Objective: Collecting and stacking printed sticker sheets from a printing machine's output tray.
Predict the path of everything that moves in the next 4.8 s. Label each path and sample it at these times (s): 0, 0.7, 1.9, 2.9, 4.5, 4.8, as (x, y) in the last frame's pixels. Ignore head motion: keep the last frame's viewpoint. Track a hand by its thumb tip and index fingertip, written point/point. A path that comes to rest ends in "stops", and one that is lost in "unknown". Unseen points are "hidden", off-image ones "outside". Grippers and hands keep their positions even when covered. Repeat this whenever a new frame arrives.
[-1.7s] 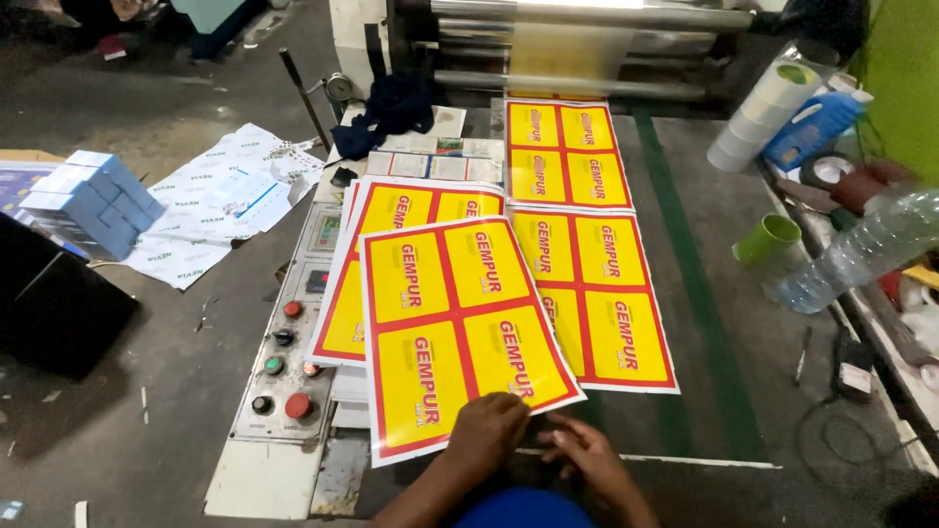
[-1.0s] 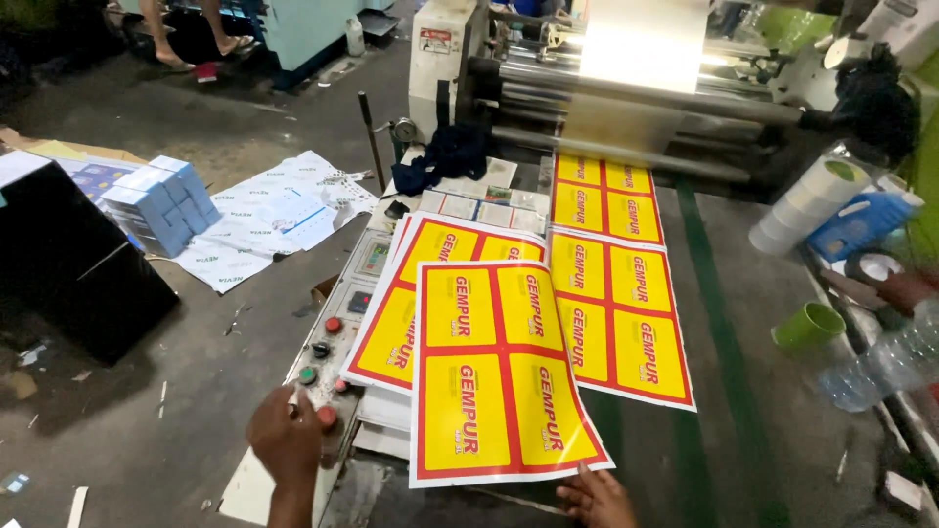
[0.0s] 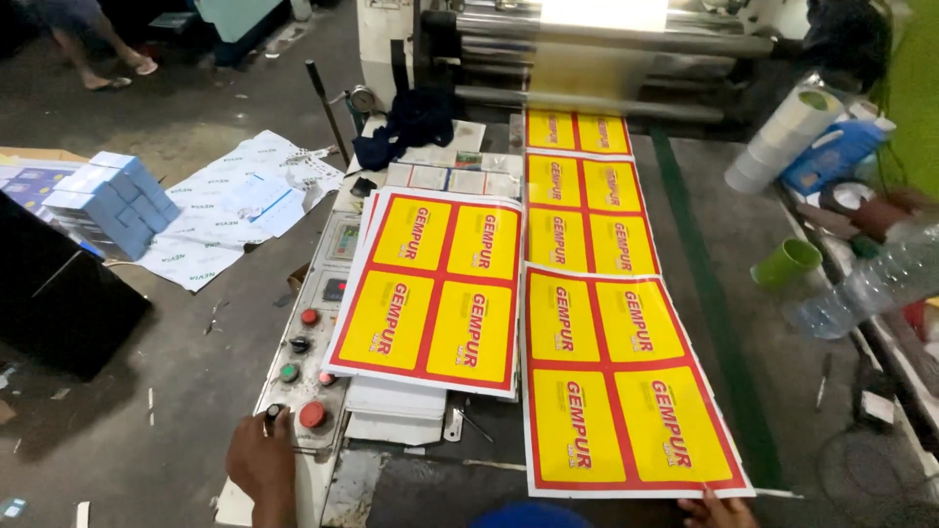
yellow and red GEMPUR sticker sheet: (612, 370) (607, 328) (576, 123) stops
yellow and red GEMPUR sticker sheet: (437, 282) (445, 279) (494, 304) (619, 358) (593, 132) (593, 132)
yellow and red GEMPUR sticker sheet: hidden hidden (393, 272) (459, 281) (522, 309) (493, 368)
left hand: (284, 414)/(270, 419) (455, 391)/(441, 352) (533, 423)/(540, 403) (457, 393)/(464, 375) (552, 423)/(555, 405) (538, 431)/(538, 410)
right hand: (704, 492)/(707, 476) (689, 431)/(682, 430) (563, 425)/(552, 412) (685, 472)/(681, 469) (588, 430)/(575, 421) unknown

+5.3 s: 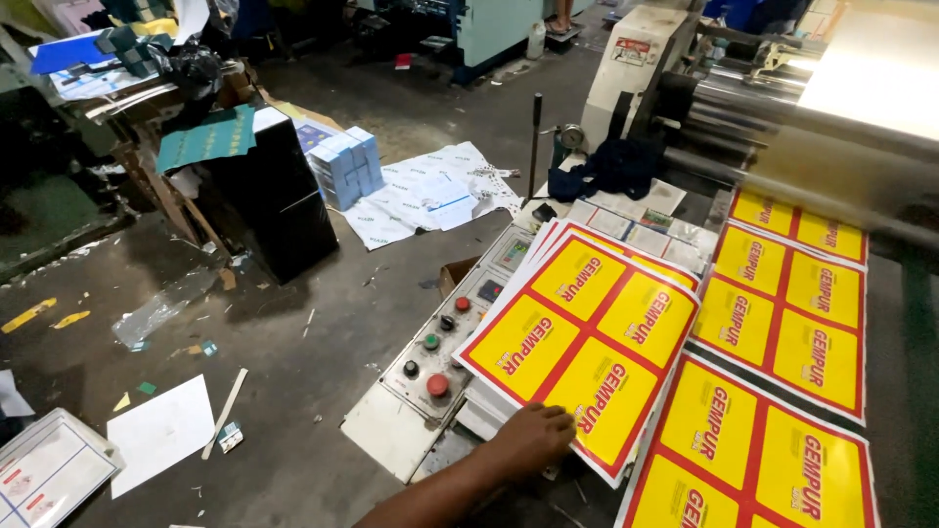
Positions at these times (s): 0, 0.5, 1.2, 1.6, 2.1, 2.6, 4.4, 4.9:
yellow and red GEMPUR sticker sheet: (749, 451) (805, 486) (909, 352) stops
yellow and red GEMPUR sticker sheet: (587, 330) (601, 337) (611, 333) (629, 355) (689, 426) (768, 505) (781, 333) (781, 333)
yellow and red GEMPUR sticker sheet: hidden hidden (626, 310) (626, 310) (626, 310) (653, 332) hidden hidden
left hand: (563, 451)/(571, 432) (566, 433)/(562, 423) (532, 361)/(531, 352) (627, 497)/(640, 481) (603, 477)/(606, 455) (538, 440)/(546, 424) (575, 436)/(580, 415) (562, 433)/(565, 424)

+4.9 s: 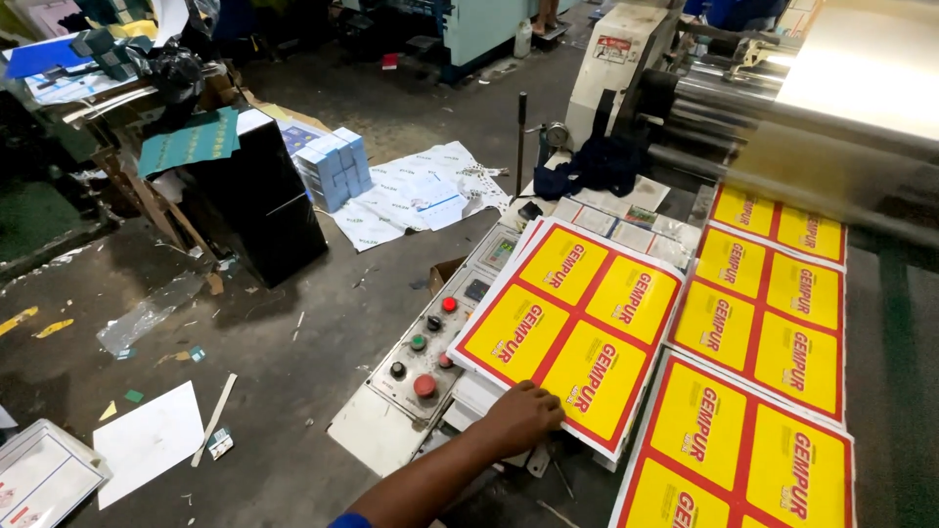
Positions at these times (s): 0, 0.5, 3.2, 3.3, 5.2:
yellow and red GEMPUR sticker sheet: hidden (746, 465) (786, 270) stops
yellow and red GEMPUR sticker sheet: (574, 318) (580, 321) (751, 469) (763, 434) (833, 257)
yellow and red GEMPUR sticker sheet: hidden hidden (589, 325) (589, 322) (734, 489)

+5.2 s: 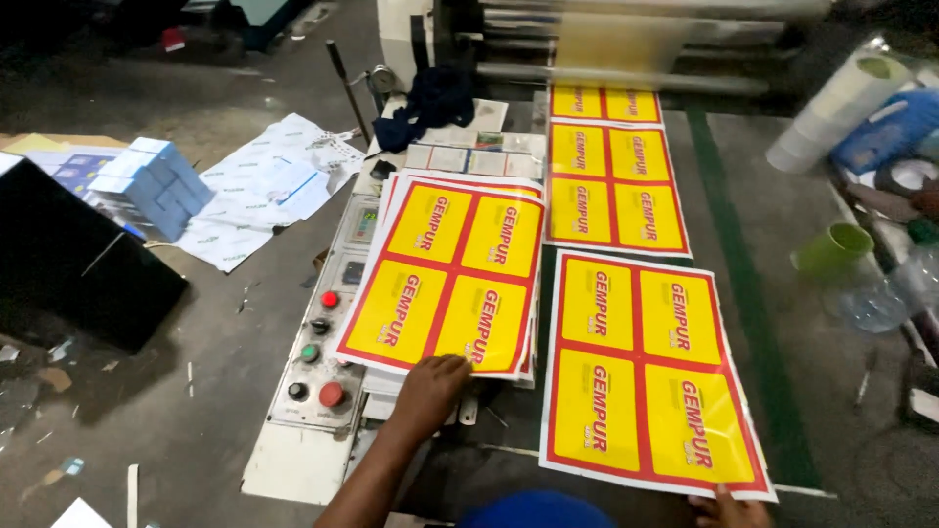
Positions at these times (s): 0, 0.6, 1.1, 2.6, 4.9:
yellow and red GEMPUR sticker sheet: (640, 358) (623, 307) (624, 266) stops
yellow and red GEMPUR sticker sheet: (450, 270) (463, 284) (484, 285) (635, 344) (616, 199)
yellow and red GEMPUR sticker sheet: hidden hidden (388, 265) (447, 282) (628, 378)
yellow and red GEMPUR sticker sheet: hidden hidden hidden (528, 240) (455, 271)
left hand: (462, 386)/(467, 367) (451, 355)/(449, 350) (526, 398)/(532, 380) (457, 379)/(459, 362) (456, 365)/(454, 355)
right hand: (718, 486)/(722, 480) (695, 413)/(686, 415) (611, 427)/(602, 415) (708, 470)/(706, 466) (727, 515)/(729, 506)

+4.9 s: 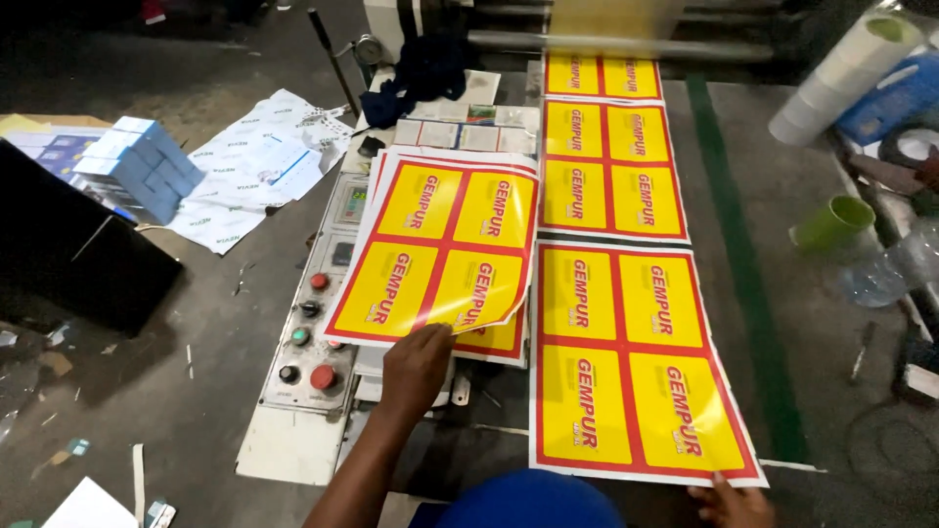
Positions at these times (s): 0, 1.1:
yellow and red GEMPUR sticker sheet: (622, 346) (601, 245)
yellow and red GEMPUR sticker sheet: (445, 246) (491, 296)
left hand: (449, 341)/(447, 331) (549, 421)/(543, 405)
right hand: (719, 472)/(721, 464) (585, 399)/(576, 400)

